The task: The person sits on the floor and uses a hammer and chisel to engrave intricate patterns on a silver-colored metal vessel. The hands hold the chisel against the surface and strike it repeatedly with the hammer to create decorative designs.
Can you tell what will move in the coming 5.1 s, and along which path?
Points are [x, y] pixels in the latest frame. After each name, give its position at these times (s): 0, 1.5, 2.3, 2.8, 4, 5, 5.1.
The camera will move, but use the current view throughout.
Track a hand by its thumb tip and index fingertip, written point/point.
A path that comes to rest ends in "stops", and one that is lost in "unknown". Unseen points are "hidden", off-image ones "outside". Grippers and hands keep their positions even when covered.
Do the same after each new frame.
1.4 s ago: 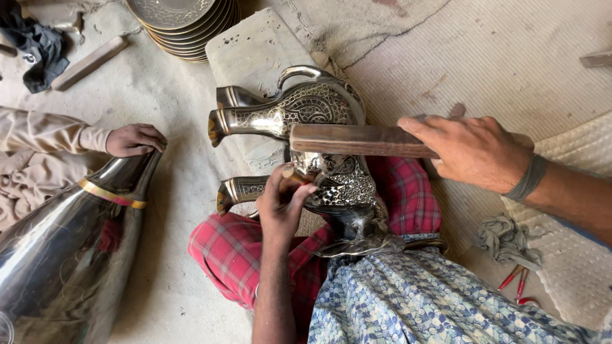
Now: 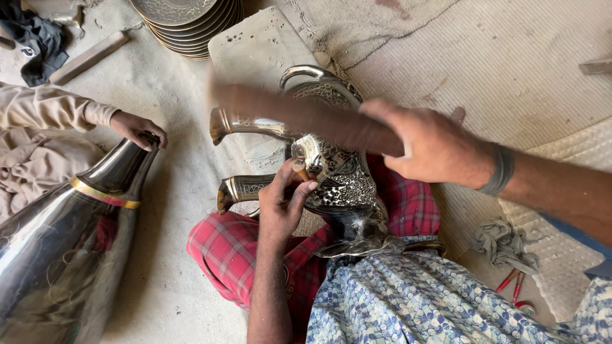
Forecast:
long wooden mallet stick: [330, 124] [411, 169] [420, 144] [390, 170] [398, 176] [378, 146] [363, 143]
small orange-handled chisel: [304, 174] [328, 169] [341, 170] [339, 173] [338, 177] [291, 175] [289, 175]
left hand: [314, 184]/[302, 166] [327, 183]/[337, 153] [333, 184]/[351, 156] [333, 184]/[351, 157] [332, 187]/[351, 163] [303, 179]/[275, 162] [303, 180]/[274, 161]
right hand: [383, 150]/[360, 112] [411, 214]/[415, 186] [408, 193]/[416, 168] [414, 201]/[416, 166] [417, 207]/[421, 170] [409, 185]/[403, 137] [402, 162]/[382, 121]

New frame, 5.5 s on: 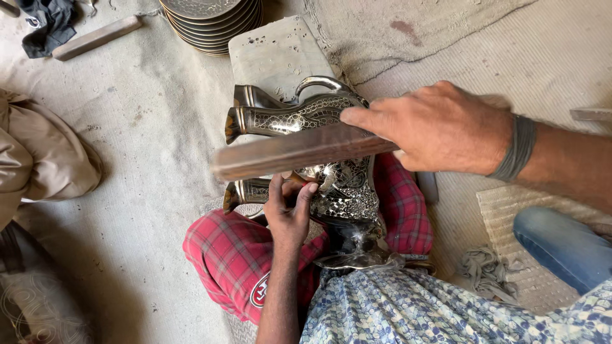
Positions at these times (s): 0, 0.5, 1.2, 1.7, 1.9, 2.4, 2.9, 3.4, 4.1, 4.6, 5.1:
long wooden mallet stick: [359, 137] [374, 140] [384, 143] [334, 140] [334, 145] [379, 148] [358, 94] [358, 115] [331, 117] [365, 126] [374, 130]
small orange-handled chisel: [299, 181] [301, 184] [303, 184] [302, 180] [303, 180] [305, 176] [297, 166] [299, 167] [297, 166] [298, 168] [286, 170]
left hand: [311, 185]/[283, 164] [312, 186]/[288, 167] [313, 186]/[293, 168] [313, 186]/[298, 171] [315, 186]/[300, 176] [309, 180]/[296, 170] [312, 176]/[282, 154] [312, 176]/[283, 155] [311, 176]/[285, 156] [309, 178]/[285, 154] [295, 175]/[273, 155]
right hand: [404, 145]/[349, 112] [395, 136]/[353, 114] [417, 136]/[365, 116] [394, 167]/[364, 113] [394, 169]/[363, 118] [417, 152]/[387, 125] [402, 143]/[384, 89] [397, 122]/[338, 85] [390, 140]/[352, 97] [394, 125]/[344, 97] [416, 142]/[381, 103]

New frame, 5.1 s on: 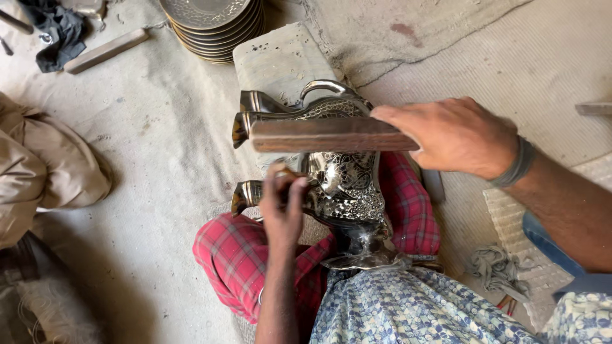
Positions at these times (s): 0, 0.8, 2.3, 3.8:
long wooden mallet stick: [375, 135] [398, 150] [392, 151] [401, 153]
small orange-handled chisel: [290, 176] [321, 161] [320, 164] [322, 169]
left hand: [299, 180]/[277, 161] [326, 177]/[317, 141] [324, 180]/[317, 143] [321, 186]/[327, 153]
right hand: [417, 145]/[381, 108] [423, 187]/[421, 147] [428, 176]/[408, 138] [432, 187]/[421, 144]

